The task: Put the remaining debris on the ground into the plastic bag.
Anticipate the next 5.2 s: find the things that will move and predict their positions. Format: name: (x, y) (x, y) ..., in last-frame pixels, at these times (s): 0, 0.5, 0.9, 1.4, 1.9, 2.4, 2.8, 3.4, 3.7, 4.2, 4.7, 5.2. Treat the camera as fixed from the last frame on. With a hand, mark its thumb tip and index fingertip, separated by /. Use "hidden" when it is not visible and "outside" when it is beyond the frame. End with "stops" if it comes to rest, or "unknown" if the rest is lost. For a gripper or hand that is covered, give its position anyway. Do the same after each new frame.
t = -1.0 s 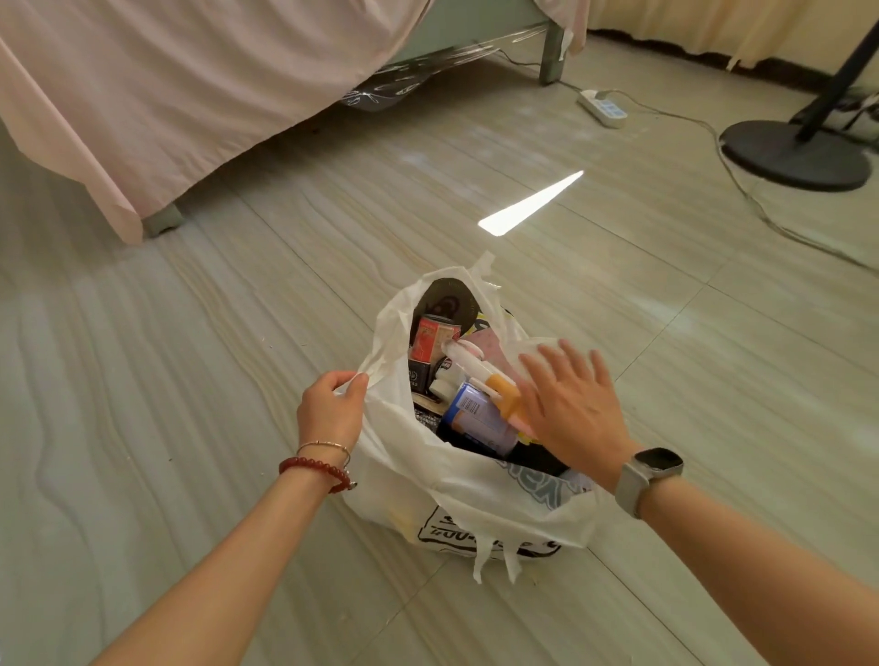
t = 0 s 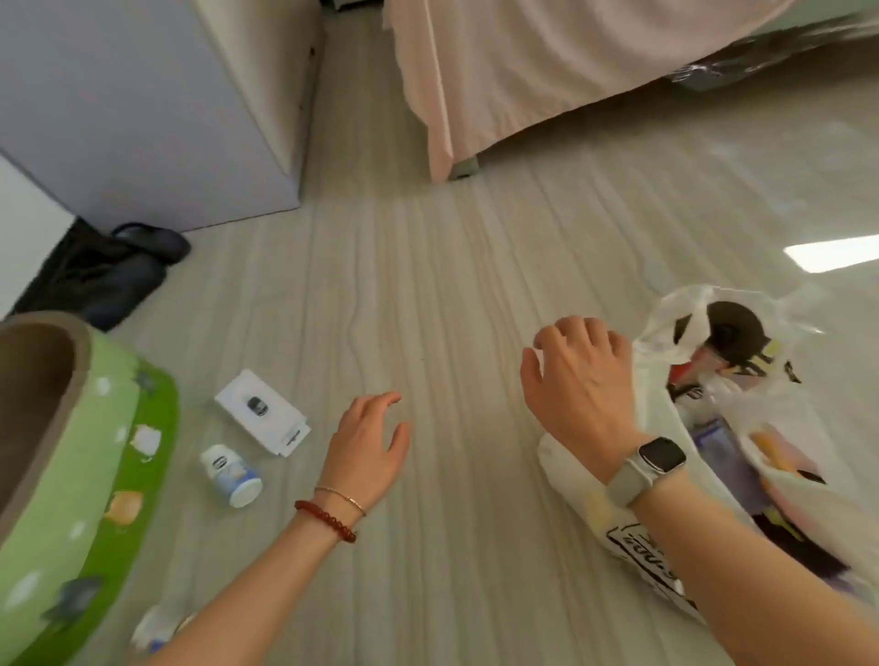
white printed plastic bag: (721, 460) (721, 460) (721, 460) (721, 460) (721, 460) (721, 460) (727, 487) (712, 493) stops
white bottle with pale blue label: (231, 475) (231, 475) (222, 475) (317, 441) (794, 426) (801, 464) (730, 400) (735, 413) stops
white pill bottle with dark blue label: (162, 630) (162, 630) (148, 644) (217, 521) (687, 395) (692, 415) (673, 414) stops
white smart band box: (262, 412) (262, 412) (262, 412) (262, 412) (262, 412) (262, 412) (262, 412) (262, 412) (262, 412) (269, 412) (247, 424) (608, 262)
metal cuticle nippers: hidden outside outside outside outside outside outside outside outside outside (135, 616) (412, 418)
left hand: (409, 420)/(399, 395) (196, 609)/(181, 570) (190, 651)/(194, 611) (243, 495)/(235, 491) (715, 406)/(684, 352) (693, 416)/(690, 381) (637, 347)/(630, 369) (356, 435)/(358, 417) (162, 593)/(144, 560) outside (138, 570)/(129, 571) (407, 349)/(393, 357)
right hand: (531, 351)/(547, 353) (269, 526)/(275, 494) (210, 506)/(239, 463) (307, 464)/(323, 431) (787, 450)/(811, 433) (793, 489)/(847, 474) (739, 432)/(777, 412) (384, 456)/(370, 431) (270, 478)/(279, 443) (263, 461)/(290, 430) (239, 485)/(259, 439) (611, 352)/(663, 298)

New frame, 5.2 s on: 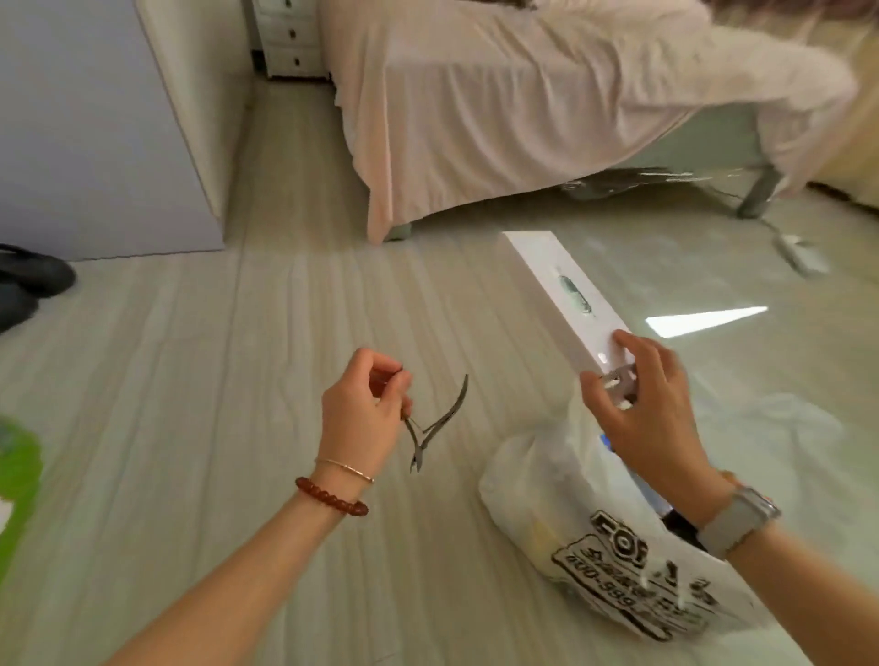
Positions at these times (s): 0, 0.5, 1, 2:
white printed plastic bag: (632, 515) (632, 515) (632, 504) (675, 483)
white smart band box: (570, 305) (704, 415) (720, 414) (758, 412)
metal cuticle nippers: (430, 428) (768, 412) (781, 484) (770, 392)
left hand: (404, 374)/(401, 377) (690, 345)/(699, 348) (750, 424)/(741, 424) (748, 275)/(757, 257)
right hand: (579, 374)/(609, 334) (717, 415)/(741, 417) (869, 486)/(851, 481) outside

